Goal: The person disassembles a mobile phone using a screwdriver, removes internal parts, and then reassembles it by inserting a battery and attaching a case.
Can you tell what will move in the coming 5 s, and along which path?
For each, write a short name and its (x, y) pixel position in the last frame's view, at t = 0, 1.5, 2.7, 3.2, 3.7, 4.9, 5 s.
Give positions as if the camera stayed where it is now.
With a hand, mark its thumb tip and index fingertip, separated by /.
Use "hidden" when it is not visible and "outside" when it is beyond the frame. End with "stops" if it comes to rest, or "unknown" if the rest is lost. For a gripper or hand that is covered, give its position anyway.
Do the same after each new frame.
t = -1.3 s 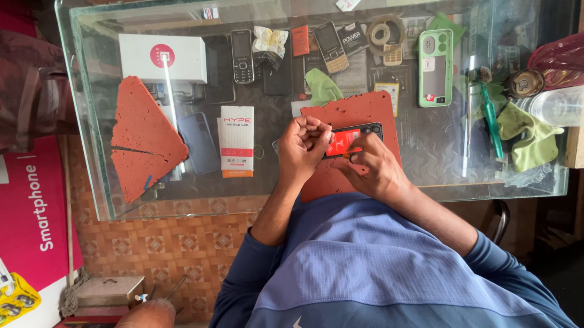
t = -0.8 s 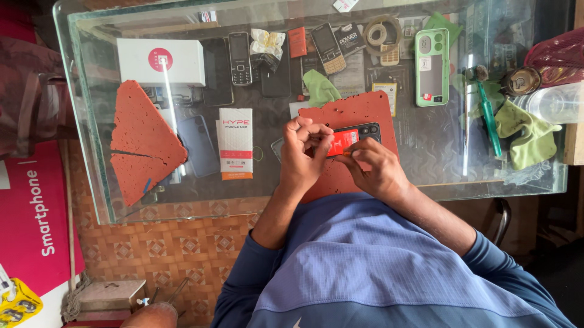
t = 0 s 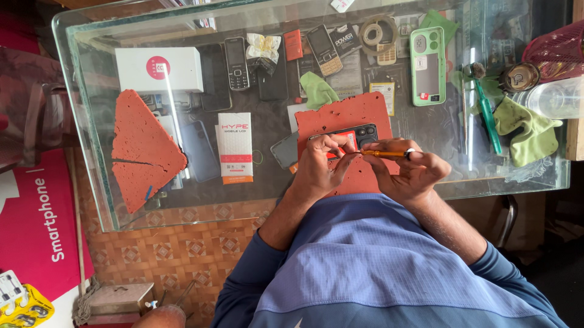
red phone battery: (341, 142) (341, 142) (341, 142) (341, 142) (341, 142) (328, 144) (327, 144)
orange screwdriver: (387, 154) (387, 123) (387, 120) (401, 145) (397, 148) (394, 144) (393, 144)
left hand: (357, 154)/(334, 144) (320, 117)/(320, 113) (359, 140)/(350, 130) (367, 148)/(356, 132) (370, 150)/(358, 136) (365, 146)/(372, 139) (367, 146)/(373, 137)
right hand: (369, 156)/(409, 154) (372, 123)/(404, 115) (381, 121)/(406, 116) (385, 146)/(428, 146) (385, 150)/(423, 152) (392, 148)/(409, 145) (392, 147)/(408, 146)

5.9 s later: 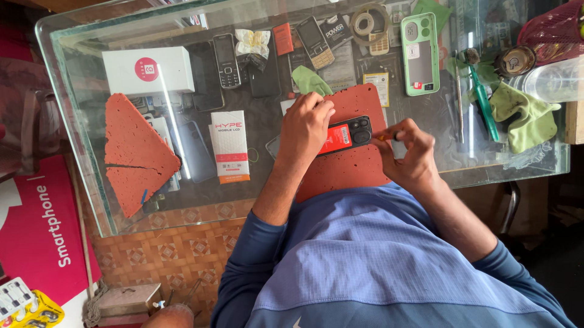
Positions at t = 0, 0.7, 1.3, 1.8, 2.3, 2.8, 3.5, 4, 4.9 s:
red phone battery: (337, 138) (337, 138) (337, 138) (337, 138) (337, 138) (331, 142) (326, 140) (328, 145) (342, 131)
orange screwdriver: (387, 137) (384, 136) (385, 130) (345, 163) (336, 167) (305, 129) (306, 133) (303, 138) (297, 139)
left hand: (332, 109)/(329, 107) (336, 109)/(328, 110) (314, 128)/(312, 127) (327, 165)/(309, 163) (323, 162)/(308, 161) (293, 141)/(298, 134) (321, 160)/(293, 130) (317, 157)/(286, 129) (315, 156)/(287, 127)
right hand: (374, 135)/(401, 129) (379, 147)/(398, 139) (379, 138)/(386, 133) (329, 167)/(371, 166) (326, 168)/(359, 168) (315, 133)/(317, 126) (304, 140)/(306, 131) (307, 141)/(304, 140) (303, 146)/(298, 139)

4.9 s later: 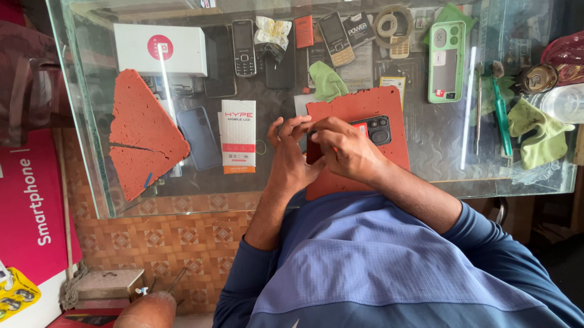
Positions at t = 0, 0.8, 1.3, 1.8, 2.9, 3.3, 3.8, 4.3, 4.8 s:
black phone with open back: (359, 134) (372, 134) stops
orange screwdriver: (315, 135) (449, 121) (437, 136) (407, 153) (364, 166) (353, 152) (352, 154) (344, 162) (343, 163)
left hand: (328, 153)/(306, 121) (334, 126)/(335, 118) (337, 121)/(332, 124) (336, 148)/(325, 139) (344, 162)/(329, 150) (332, 156)/(329, 144) (329, 159)/(327, 146) (338, 159)/(327, 129) (344, 157)/(335, 128)
right hand: (320, 142)/(317, 135) (433, 125)/(481, 120) (417, 141)/(462, 138) (392, 155)/(436, 153) (357, 169)/(379, 170) (356, 159)/(364, 152) (355, 160)/(360, 153) (345, 166)/(353, 163) (342, 168)/(348, 165)

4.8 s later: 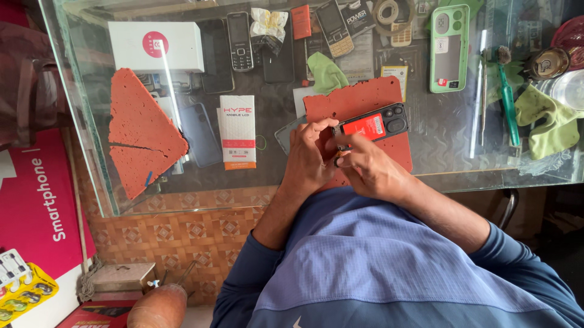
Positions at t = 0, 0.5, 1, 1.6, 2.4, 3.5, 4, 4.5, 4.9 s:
black phone with open back: (370, 126) (371, 125) (373, 128) (367, 126) (358, 132) (337, 119) (340, 124) (346, 132) (343, 141)
red phone battery: (363, 128) (367, 125) (372, 131) (373, 139) (371, 145) (406, 140) (413, 137) stops
orange screwdriver: (339, 157) (349, 152) (403, 140) (485, 121) stops
left hand: (342, 150)/(331, 121) (349, 150)/(324, 122) (362, 163)/(335, 119) (365, 151)/(355, 126) (360, 166)/(355, 122) (330, 139)/(332, 111) (327, 133)/(331, 110) (354, 157)/(337, 110) (360, 163)/(330, 114)
right hand: (339, 162)/(345, 159) (338, 166)/(344, 163) (397, 129)/(415, 110) (359, 168)/(380, 119) (356, 164)/(374, 111) (386, 145)/(390, 119) (443, 88)/(447, 85) (444, 82)/(454, 74) (419, 133)/(420, 121)

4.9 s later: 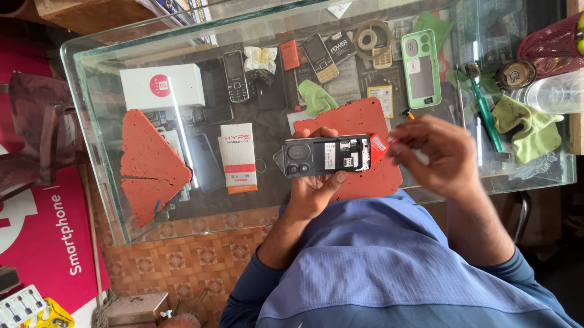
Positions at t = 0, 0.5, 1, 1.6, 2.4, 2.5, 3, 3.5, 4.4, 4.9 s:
black phone with open back: (327, 156) (329, 163) (331, 164) (337, 178) (340, 181) (339, 180) (336, 172) stops
small red SIM card: (391, 139) (375, 158) (362, 160) hidden hidden hidden (366, 170) (360, 169) stops
left hand: (344, 175)/(312, 132) (350, 184)/(317, 146) (353, 181)/(322, 148) (358, 168)/(356, 167) (362, 173)/(358, 172) (358, 170)/(355, 164) (337, 180)/(315, 157) (344, 189)/(317, 161) (344, 185)/(322, 156) (347, 181)/(322, 152)
right hand: (396, 144)/(396, 133) (381, 163)/(379, 151) (369, 166)/(370, 158) (371, 168)/(369, 170) (373, 172)/(376, 170) (371, 170)/(377, 166) (371, 180)/(372, 171) (370, 184)/(359, 173) (367, 182)/(366, 168) (366, 179)/(364, 170)

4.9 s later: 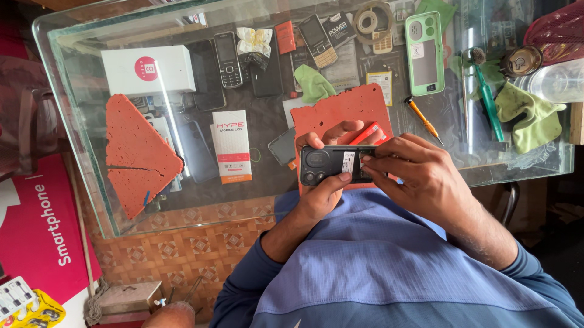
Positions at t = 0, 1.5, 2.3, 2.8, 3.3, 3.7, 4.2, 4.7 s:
black phone with open back: (343, 165) (320, 130) (331, 132) (334, 133) (332, 134) (334, 133) (327, 135) (324, 133)
red phone battery: (369, 136) (364, 156) (398, 110) stops
small red SIM card: (363, 159) (335, 129) (347, 131) (350, 129) (348, 130) (350, 128) (342, 131) (340, 129)
left hand: (350, 174)/(325, 143) (323, 132)/(308, 113) (319, 130)/(319, 113) (327, 132)/(325, 117) (340, 138)/(325, 120) (331, 134)/(323, 110) (280, 140)/(315, 117) (291, 131)/(296, 114)
right hand: (369, 172)/(368, 162) (362, 136)/(370, 111) (353, 129)/(352, 123) (351, 128)/(353, 124) (349, 128)/(353, 125) (352, 126)/(352, 123) (344, 137)/(345, 127) (344, 139)/(345, 129)

